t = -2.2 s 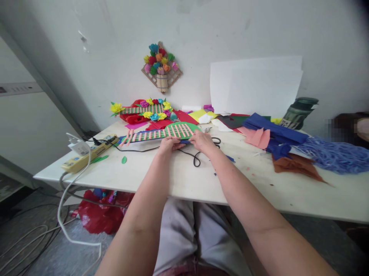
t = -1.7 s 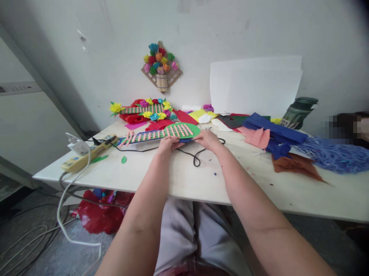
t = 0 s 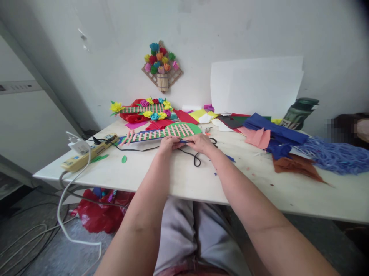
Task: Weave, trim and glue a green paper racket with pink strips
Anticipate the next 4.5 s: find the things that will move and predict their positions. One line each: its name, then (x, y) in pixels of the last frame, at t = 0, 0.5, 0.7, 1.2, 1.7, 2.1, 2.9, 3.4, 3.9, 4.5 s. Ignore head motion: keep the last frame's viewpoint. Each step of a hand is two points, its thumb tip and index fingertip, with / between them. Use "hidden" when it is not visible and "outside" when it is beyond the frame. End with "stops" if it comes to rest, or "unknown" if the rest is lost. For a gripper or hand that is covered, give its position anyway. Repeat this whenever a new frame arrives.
green paper racket with pink strips: (163, 133) (163, 133) (164, 133) (164, 133) (163, 133) (162, 135) (163, 134) (164, 134) (163, 133) (158, 128)
black-handled scissors: (208, 140) (207, 141) (208, 142) (209, 142) (209, 141) (214, 141) (218, 136) (221, 133) (238, 147) (236, 149)
left hand: (179, 141)/(178, 138) (179, 140)/(178, 137) (176, 139)/(179, 136) (181, 140)/(179, 137) (180, 141)/(179, 137) (179, 139)/(177, 136) (179, 139)/(178, 135) (178, 139)/(177, 136) (178, 138)/(177, 135) (175, 134)/(172, 132)
right hand: (188, 143)/(182, 139) (187, 144)/(183, 140) (187, 144)/(183, 139) (187, 144)/(183, 139) (187, 144)/(182, 140) (196, 137)/(193, 135) (189, 138)/(188, 136) (208, 129)/(212, 128) (216, 136)/(220, 137) (203, 138)/(204, 134)

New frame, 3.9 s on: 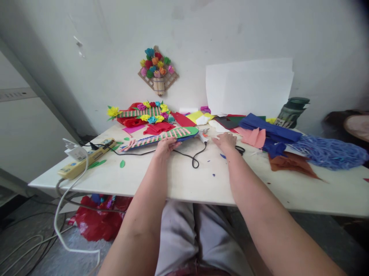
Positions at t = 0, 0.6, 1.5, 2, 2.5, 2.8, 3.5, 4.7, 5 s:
green paper racket with pink strips: (161, 136) (155, 131) (153, 134) stops
white hot glue gun: (205, 134) (202, 132) (200, 132) (198, 133) (196, 134) (196, 134) (199, 133) (198, 133) (195, 134)
right hand: (213, 138)/(217, 138) (201, 139)/(201, 136) (198, 140)/(198, 140) (192, 140)/(196, 143) (190, 140)/(195, 144) (190, 140)/(196, 143) (192, 139)/(200, 142) (192, 140)/(200, 143) (189, 141)/(196, 144)

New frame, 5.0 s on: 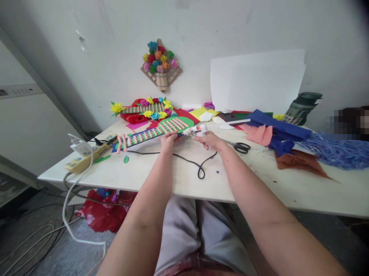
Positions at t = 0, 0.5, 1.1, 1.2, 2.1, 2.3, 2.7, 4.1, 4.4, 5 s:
green paper racket with pink strips: (158, 130) (158, 130) (163, 129) (163, 128) (165, 128) (165, 126) (167, 123) stops
white hot glue gun: (199, 130) (204, 128) (217, 124) (217, 123) (214, 125) (214, 124) (214, 124) hidden (213, 125) (218, 125)
left hand: (178, 135)/(177, 133) (177, 134)/(176, 132) (179, 134)/(178, 131) (179, 133)/(179, 131) (186, 133)/(185, 130) (187, 134)/(185, 131) (189, 134)/(188, 132) (192, 130)/(187, 124) (190, 129)/(182, 121) (188, 130)/(181, 122)
right hand: (193, 138)/(200, 140) (198, 135)/(204, 139) (204, 124)/(208, 126) (204, 125)/(209, 127) (200, 125)/(206, 127) (199, 126)/(206, 126) (199, 129)/(205, 126) unknown

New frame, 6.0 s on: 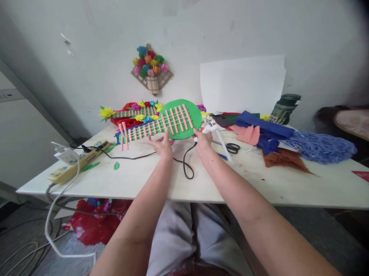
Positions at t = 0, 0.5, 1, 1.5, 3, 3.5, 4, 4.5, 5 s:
white hot glue gun: (211, 126) (211, 126) (206, 126) (202, 126) (208, 123) (209, 123) (209, 122) (208, 123) (205, 124)
left hand: (166, 130)/(149, 135) (176, 130)/(179, 141) (180, 133)/(182, 141) (179, 132)/(182, 141) (180, 133)/(181, 142) (173, 131)/(176, 139) (164, 129)/(172, 139) stops
right hand: (194, 128)/(201, 126) (194, 128)/(201, 125) (191, 128)/(197, 127) (186, 130)/(193, 127) (193, 128)/(198, 127) (194, 129)/(199, 127) (194, 129)/(199, 127) (194, 128)/(198, 127) (191, 129)/(196, 127)

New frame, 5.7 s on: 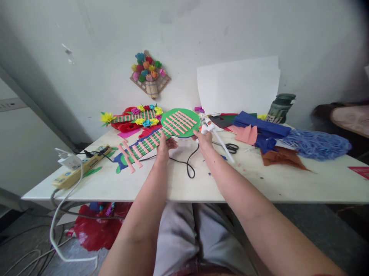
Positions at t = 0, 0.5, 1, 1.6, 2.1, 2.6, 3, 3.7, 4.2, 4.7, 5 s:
green paper racket with pink strips: (163, 134) (155, 135) (150, 136) (151, 137) stops
white hot glue gun: (208, 124) (201, 125) (196, 129) (180, 147) (181, 147) (181, 147) (181, 146) (181, 147) (179, 147) (180, 147) (183, 144)
left hand: (161, 132)/(173, 139) (154, 132)/(167, 138) (151, 134)/(163, 137) (152, 134)/(159, 134) (151, 135)/(156, 134) (151, 135)/(157, 134) (151, 135)/(157, 135) (152, 135)/(158, 134) (152, 136)/(158, 135) (152, 135)/(160, 137) (152, 136)/(160, 138)
right hand: (194, 130)/(198, 128) (193, 128)/(195, 128) (189, 135)/(190, 135) (182, 148)/(183, 147) (182, 148)/(184, 147) (183, 148)/(185, 147) (183, 147)/(185, 147) stops

